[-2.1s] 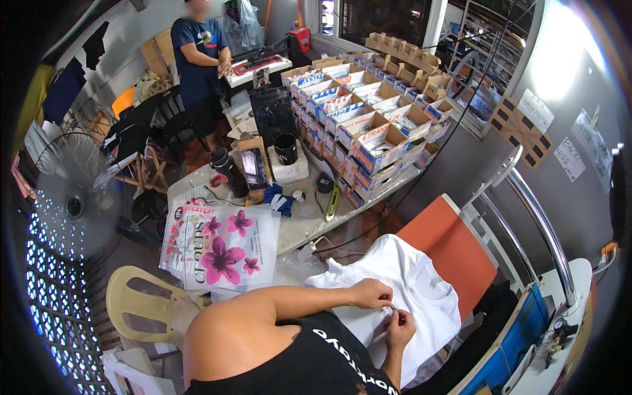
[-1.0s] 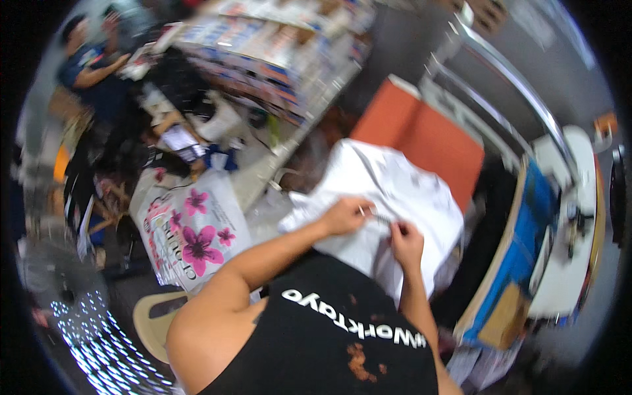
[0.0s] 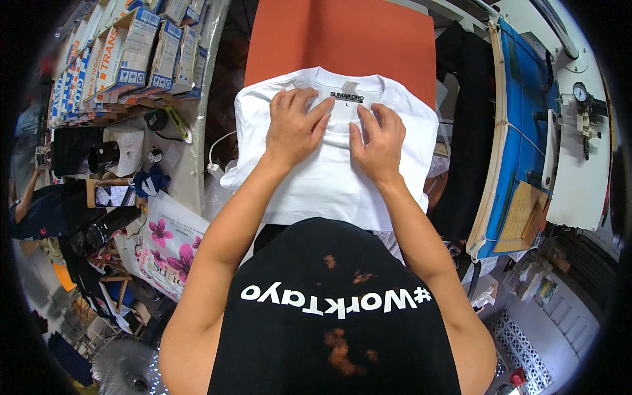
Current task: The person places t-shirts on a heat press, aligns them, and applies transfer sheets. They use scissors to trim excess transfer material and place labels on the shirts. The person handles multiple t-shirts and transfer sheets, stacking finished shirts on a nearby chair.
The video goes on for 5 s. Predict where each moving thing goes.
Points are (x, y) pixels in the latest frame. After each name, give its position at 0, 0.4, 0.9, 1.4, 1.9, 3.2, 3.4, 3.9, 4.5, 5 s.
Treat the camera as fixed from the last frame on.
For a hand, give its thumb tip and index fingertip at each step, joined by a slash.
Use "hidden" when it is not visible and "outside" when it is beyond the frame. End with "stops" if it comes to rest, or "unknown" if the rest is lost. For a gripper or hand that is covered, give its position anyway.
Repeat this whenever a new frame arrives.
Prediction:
black t-shirt with red NEKOJIRA print: (466, 128) (466, 128) (466, 128) (466, 128) (466, 128) (466, 128) (495, 146) (531, 200) outside outside
blue heat press head with control box: (543, 143) (543, 143) (543, 143) (539, 141) (529, 124) (345, 89) stops
left hand: (327, 117)/(332, 101) (327, 118)/(331, 102) (322, 112)/(331, 101) (223, 150)/(223, 142) (259, 215)/(259, 209) (294, 265)/(298, 266) (338, 238)/(337, 234) (460, 258)/(470, 256) outside (460, 375)/(458, 377)

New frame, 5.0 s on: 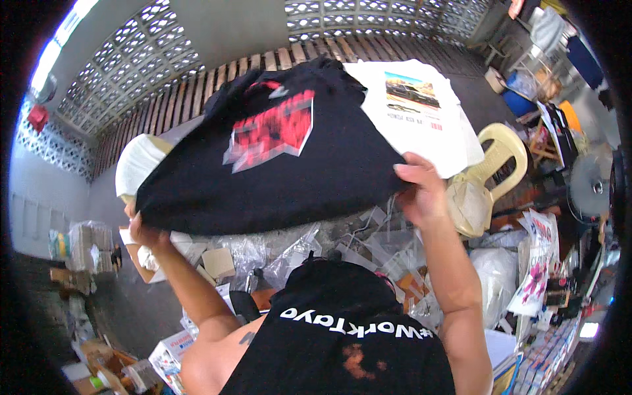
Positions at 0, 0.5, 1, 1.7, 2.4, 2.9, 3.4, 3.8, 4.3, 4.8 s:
black t-shirt with red NEKOJIRA print: (276, 148) (210, 53) (257, 107) (345, 142) stops
left hand: (137, 204)/(136, 190) (56, 101)/(56, 85) (161, 181)/(163, 182) (367, 260)/(366, 255) (423, 278)/(420, 274) (420, 278)/(416, 271) (455, 285)/(454, 279) (458, 294)/(457, 293) (461, 319)/(459, 314) (462, 307)/(460, 302)
right hand: (402, 160)/(400, 147) outside (377, 138)/(377, 144) (398, 297)/(399, 299) outside outside outside outside (513, 394)/outside outside

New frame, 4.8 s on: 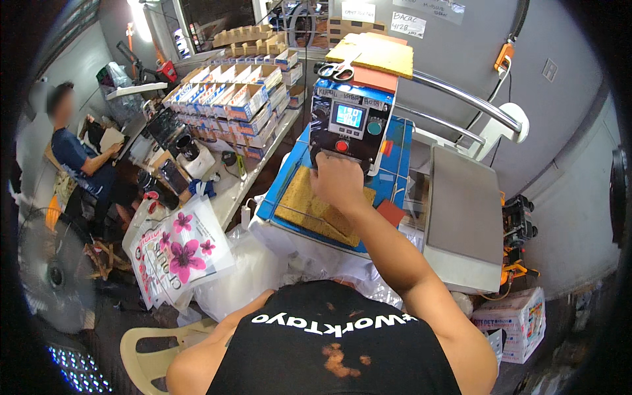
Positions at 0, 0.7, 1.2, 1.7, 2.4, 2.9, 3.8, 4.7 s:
white t-shirt: (286, 242) (286, 242) (286, 242) (339, 215) (364, 211) (333, 206) (320, 133) (344, 181)
blue heat press head with control box: (341, 163) (352, 166) (418, 181) (472, 192) (483, 209) (492, 190) stops
small red silicone pad: hidden hidden hidden hidden (462, 214) (477, 225) stops
left hand: (279, 296)/(278, 299) (276, 313)/(277, 318) (288, 195)/(290, 191) (332, 163)/(333, 163) (445, 188)/(447, 191) (288, 156)/(289, 153) (252, 108)/(251, 104) (310, 108)/(309, 108)
right hand: (314, 172)/(324, 167) (322, 173)/(333, 169) (405, 193)/(422, 201) (484, 218)/(491, 223) (497, 223)/(503, 226) (487, 211)/(492, 213) (461, 168)/(460, 164) (422, 137)/(424, 140)

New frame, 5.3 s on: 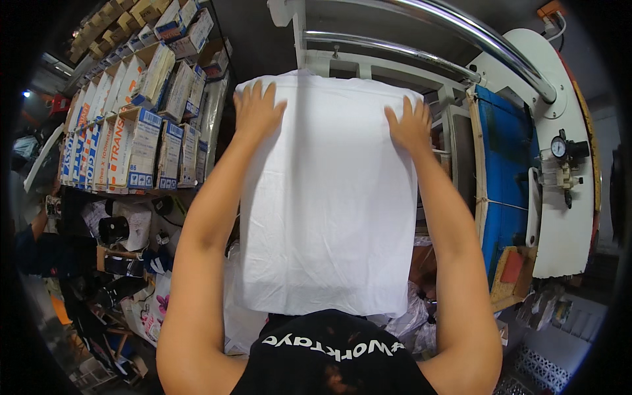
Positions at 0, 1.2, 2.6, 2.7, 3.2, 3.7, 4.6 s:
white t-shirt: (331, 193) (328, 218) (331, 190) (331, 186) (329, 230) stops
pink flower CLOUDS transfer sheet: (153, 314) (153, 314) (153, 314) (153, 314) (153, 314) (193, 319) (282, 259)
left hand: (281, 103)/(271, 83) (223, 259)/(233, 258) (246, 102)/(246, 106) (259, 107)/(260, 110) (229, 252)/(225, 246) (191, 347)/(191, 358) (319, 255)/(315, 231)
right hand: (388, 111)/(409, 97) (422, 264)/(418, 259) (420, 116)/(415, 117) (412, 119)/(407, 122) (409, 217)/(410, 202) (362, 229)/(363, 214) (408, 278)/(405, 260)

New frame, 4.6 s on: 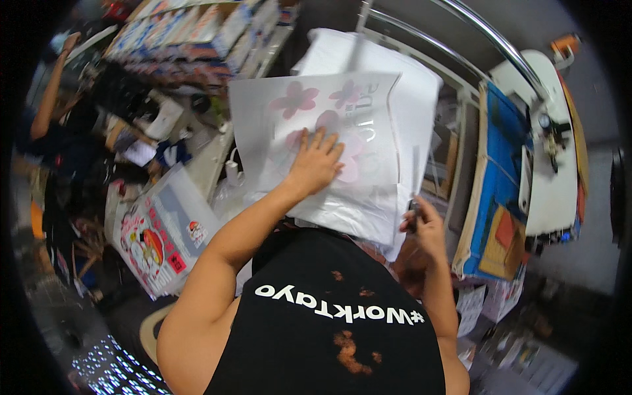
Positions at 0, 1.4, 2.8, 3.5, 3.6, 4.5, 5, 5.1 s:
pink flower CLOUDS transfer sheet: (316, 143) (358, 131) (349, 143) (338, 117) (342, 118) (345, 126) (344, 134) (344, 135)
black-handled scissors: (413, 202) (380, 197) (396, 154) (368, 216) (369, 209) (375, 189) (384, 168) (387, 163)
left hand: (341, 165)/(343, 143) (375, 176)/(381, 175) (370, 211)/(376, 205) (348, 155)/(353, 134) (360, 177)/(369, 160) (369, 176)/(376, 174) (371, 183)/(377, 180) (370, 186)/(376, 183)
right hand: (413, 215)/(412, 197) (376, 196)/(371, 197) (395, 155)/(389, 152) (364, 220)/(364, 211) (365, 212)/(362, 207) (370, 189)/(365, 191) (382, 173)/(377, 166) (384, 168)/(380, 162)

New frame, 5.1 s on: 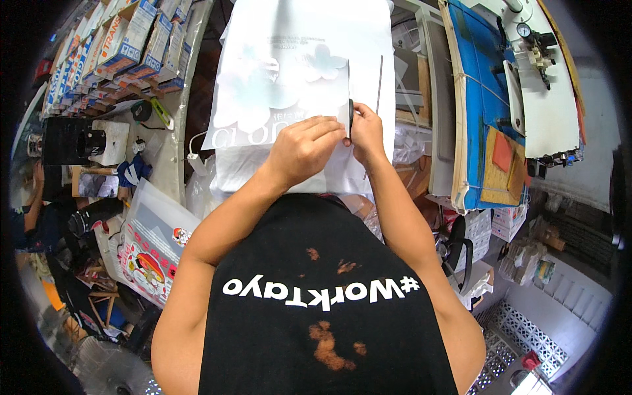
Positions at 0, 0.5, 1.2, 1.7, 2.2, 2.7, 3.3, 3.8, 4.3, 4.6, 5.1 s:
pink flower CLOUDS transfer sheet: (278, 91) (263, 91) (266, 70) (267, 75) (264, 84) (259, 103) (263, 76) (275, 59) (291, 82) (296, 77) (311, 54)
black-handled scissors: (351, 104) (380, 117) (337, 153) (337, 130) (337, 113) (341, 83) (336, 157) (376, 142) (581, 134) hidden hidden
left hand: (333, 137)/(339, 132) (293, 112)/(266, 88) (321, 121)/(322, 105) (321, 119)/(327, 115) (319, 127)/(326, 123) (312, 161)/(318, 151) (285, 111)/(286, 89) (306, 82)/(309, 79) (233, 108)/(203, 95) (256, 117)/(254, 88) (291, 101)/(286, 80)
right hand: (348, 110)/(343, 104) (374, 120)/(370, 118) (331, 158)/(331, 151) (332, 136)/(329, 139) (335, 120)/(329, 118) (335, 82)/(335, 84) (334, 164)/(330, 159) (372, 147)/(371, 141) (571, 146)/(578, 139) (587, 143)/(590, 142) (375, 113)/(378, 101)

